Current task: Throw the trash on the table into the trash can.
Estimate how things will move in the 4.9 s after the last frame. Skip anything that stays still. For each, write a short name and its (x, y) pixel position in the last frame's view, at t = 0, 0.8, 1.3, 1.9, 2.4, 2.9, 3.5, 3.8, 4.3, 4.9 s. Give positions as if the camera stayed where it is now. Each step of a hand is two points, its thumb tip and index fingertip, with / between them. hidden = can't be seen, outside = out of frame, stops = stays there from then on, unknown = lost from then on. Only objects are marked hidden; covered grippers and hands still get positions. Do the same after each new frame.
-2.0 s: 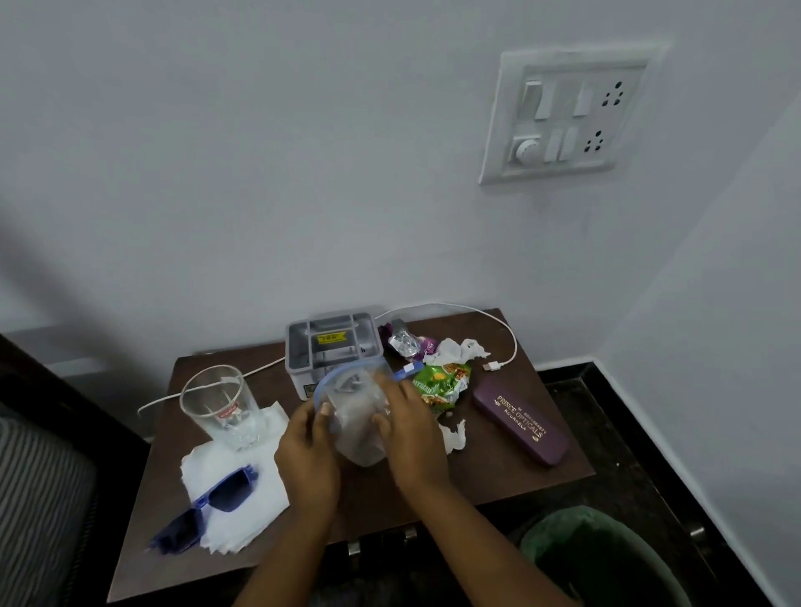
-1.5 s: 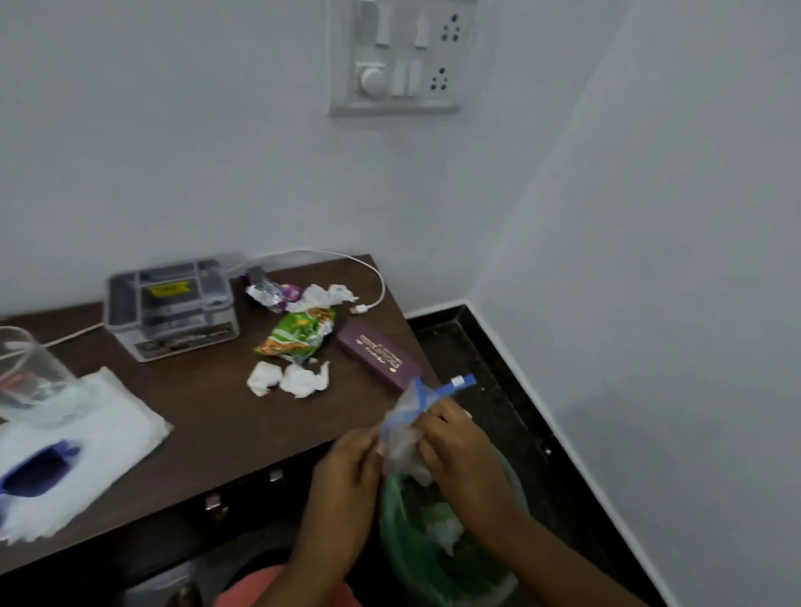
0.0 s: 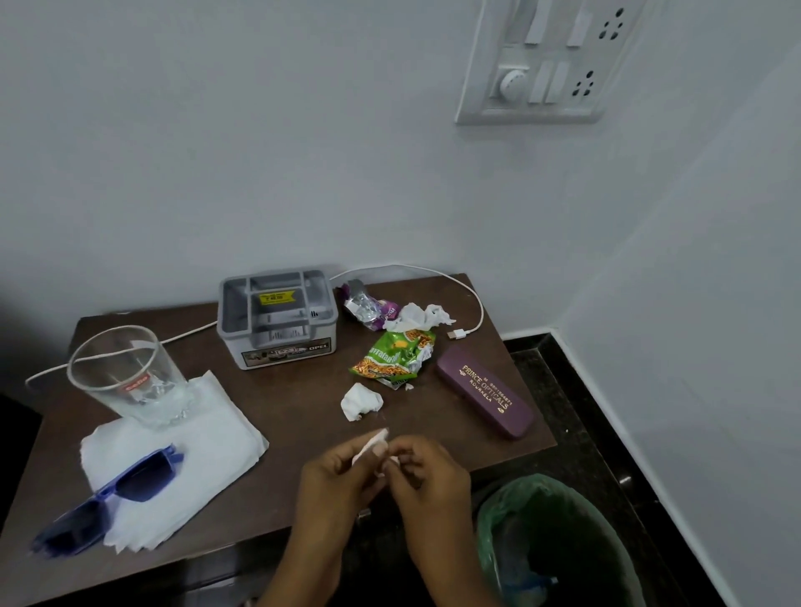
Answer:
small crumpled white tissue: (360, 400) (399, 412) (396, 396) (543, 555) hidden hidden hidden hidden hidden hidden
larger torn crumpled white tissue: (419, 318) (419, 318) (419, 318) (419, 318) (419, 318) (418, 315) (429, 348) (487, 347) (587, 587) hidden
green snack packet: (396, 355) (396, 355) (396, 355) (396, 355) (396, 355) (387, 346) (375, 396) (342, 429) (343, 424) (379, 407)
left hand: (384, 447)/(391, 430) (348, 443)/(348, 416) (355, 436)/(359, 416) (370, 438)/(379, 413) (362, 365)/(334, 350) (377, 358)/(348, 346) (344, 409)/(334, 397) (315, 441)/(306, 429) (305, 436)/(312, 431) (345, 415)/(346, 406)
right hand: (387, 464)/(376, 454) (400, 413)/(392, 397) (406, 382)/(408, 383) (547, 549)/(536, 525) (497, 399)/(501, 386) (429, 332)/(439, 320) (449, 353)/(442, 351) (511, 351)/(507, 351) (617, 586)/(610, 584) (446, 413)/(457, 372)

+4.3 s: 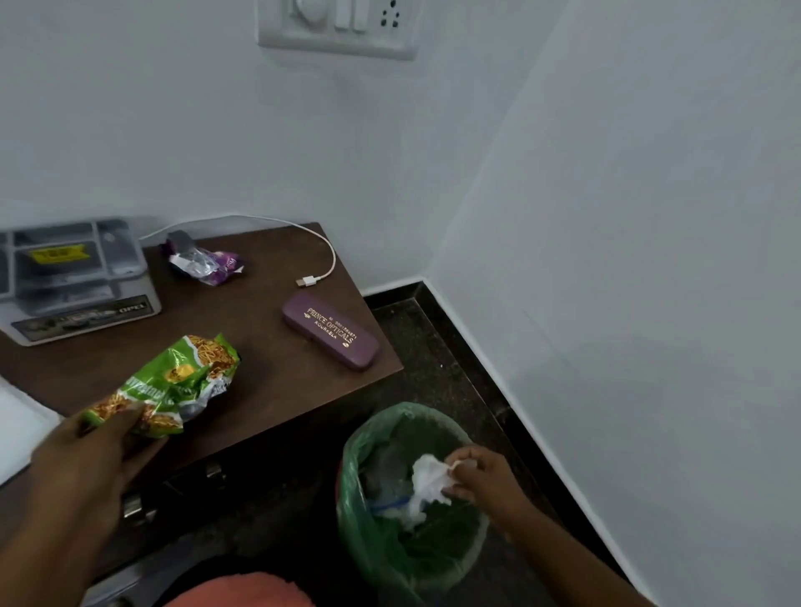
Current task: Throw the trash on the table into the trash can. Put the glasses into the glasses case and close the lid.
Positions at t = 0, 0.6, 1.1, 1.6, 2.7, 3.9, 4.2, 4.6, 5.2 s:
green snack packet: (169, 384) (198, 355) (375, 416) (412, 501) hidden hidden hidden hidden hidden
purple and silver foil wrapper: (203, 260) (203, 260) (203, 260) (203, 260) (197, 245) hidden hidden hidden hidden
left hand: (124, 405)/(139, 401) (157, 370)/(160, 361) (332, 407)/(348, 407) (405, 472)/(382, 441) (191, 250)/(226, 254) (397, 426)/(388, 440) (265, 380)/(258, 372) outside outside
right hand: (454, 473)/(448, 472) (257, 344)/(284, 309) (399, 402)/(410, 375) (445, 469)/(466, 449) (217, 266)/(201, 247) (412, 494)/(412, 458) (345, 470)/(333, 435) outside outside

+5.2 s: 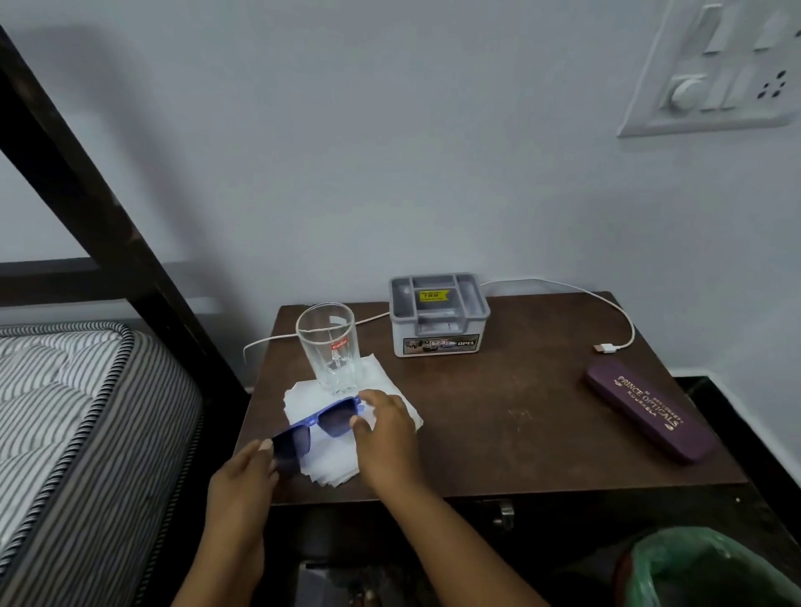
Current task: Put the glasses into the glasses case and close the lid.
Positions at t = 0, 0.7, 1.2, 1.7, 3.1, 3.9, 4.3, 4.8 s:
blue sunglasses: (315, 429) (438, 429) stops
maroon glasses case: (650, 408) (650, 408) (624, 401) (573, 448) (568, 411) (549, 398) (552, 394) (555, 394)
left hand: (278, 450)/(282, 448) (403, 418)/(382, 414) (560, 423)/(563, 390) (552, 467)/(543, 407) (572, 457)/(511, 377) (394, 418)/(372, 391) (375, 430)/(366, 400) (399, 419)/(389, 397)
right hand: (358, 414)/(357, 389) (509, 412)/(515, 400) (613, 413)/(634, 378) (580, 484)/(569, 424) (630, 399)/(626, 386) (536, 419)/(562, 401) (531, 412)/(537, 396) (492, 433)/(492, 408)

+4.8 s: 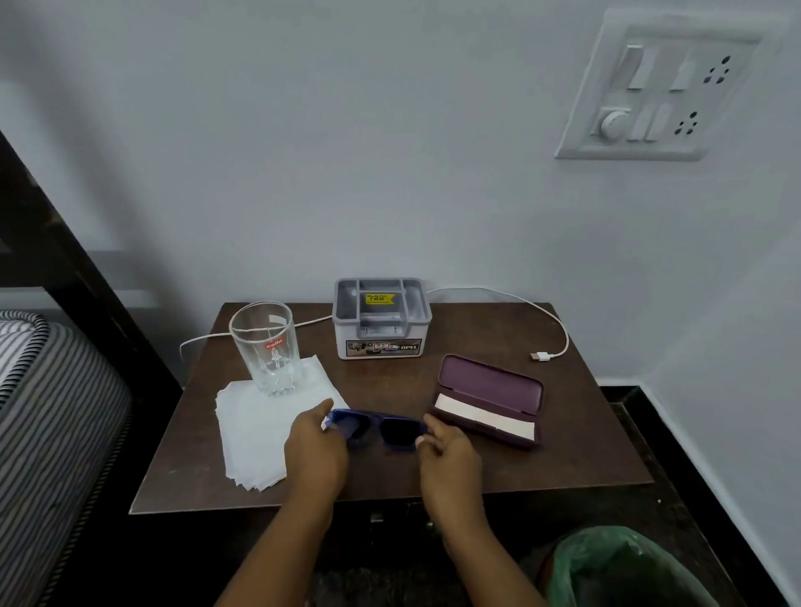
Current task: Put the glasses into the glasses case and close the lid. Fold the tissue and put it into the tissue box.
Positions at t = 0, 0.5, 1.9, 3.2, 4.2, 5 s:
blue sunglasses: (376, 428) (489, 407) hidden hidden hidden hidden
maroon glasses case: (488, 399) (488, 399) (461, 389) (492, 369) (504, 324) (496, 322)
grey plastic tissue box with compartments: (380, 317) (380, 317) (380, 317) (380, 317) (380, 317) (422, 327)
left hand: (333, 421)/(326, 399) (430, 406)/(449, 377) (418, 363)/(421, 354) (461, 386)/(439, 347) (483, 315)/(464, 274) (383, 326)/(377, 326)
right hand: (424, 436)/(428, 412) (540, 412)/(536, 404) (525, 400)/(510, 384) (530, 375)/(540, 365) (519, 328)/(533, 315) (473, 331)/(458, 333)

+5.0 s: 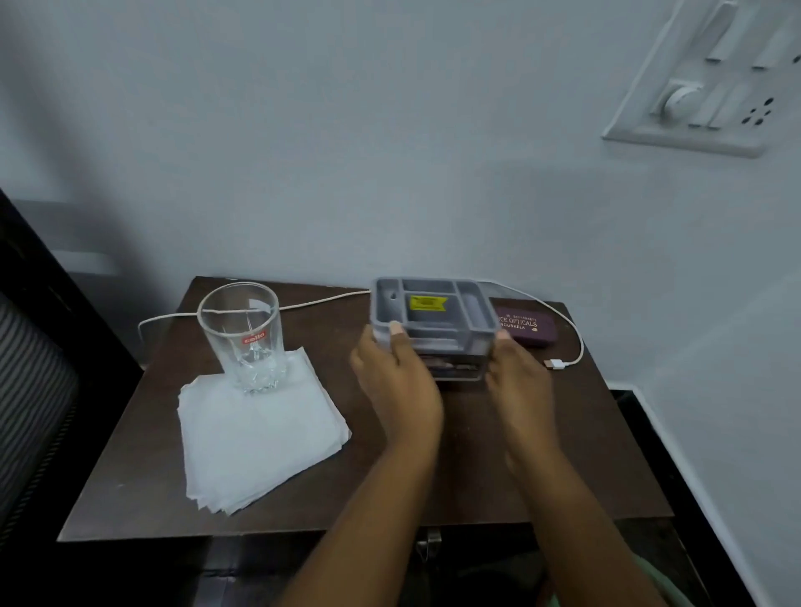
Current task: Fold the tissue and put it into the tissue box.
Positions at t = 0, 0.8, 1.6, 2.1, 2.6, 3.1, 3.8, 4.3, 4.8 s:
grey plastic tissue box with compartments: (433, 325) (548, 389) stops
clear drinking glass with red label: (244, 335) (244, 335) (244, 335) (246, 329) (233, 291) (241, 299) stops
bunch of clean white tissue sheets: (258, 432) (258, 432) (258, 432) (258, 432) (258, 432) (258, 432) (258, 432) (258, 432) (258, 407)
left hand: (390, 324)/(379, 321) (523, 404)/(498, 383) (261, 320)/(146, 313) (275, 347)/(233, 317) (254, 317)/(216, 268) (257, 324)/(206, 285) (295, 450)/(308, 420) (326, 416)/(322, 426) (301, 392)/(301, 406)
right hand: (493, 336)/(473, 335) (623, 421)/(604, 406) (301, 376)/(332, 320) (245, 372)/(265, 318) (248, 332)/(251, 285) (246, 339)/(263, 288) (350, 432)/(340, 433) (360, 419)/(350, 418) (344, 392)/(329, 408)

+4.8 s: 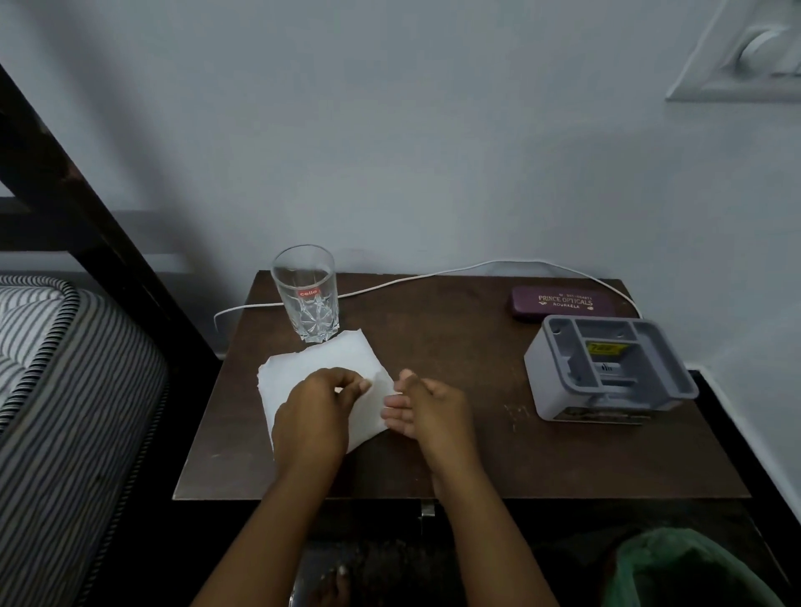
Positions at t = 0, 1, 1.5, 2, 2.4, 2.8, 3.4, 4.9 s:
bunch of clean white tissue sheets: (325, 388) (380, 404) (386, 396) (368, 365) (516, 358) (666, 280) (652, 282) (619, 310)
left hand: (363, 374)/(363, 387) (284, 330)/(366, 329) (352, 356)/(369, 351) (310, 325)/(398, 329) (460, 305)/(481, 290) (647, 281)/(645, 263) (638, 275)/(637, 268) (599, 309)/(590, 306)
right hand: (402, 374)/(389, 389) (444, 368)/(433, 359) (421, 366)/(400, 364) (375, 411)/(371, 359) (502, 339)/(493, 332) (659, 307)/(665, 272) (621, 323)/(632, 283) (617, 318)/(616, 312)

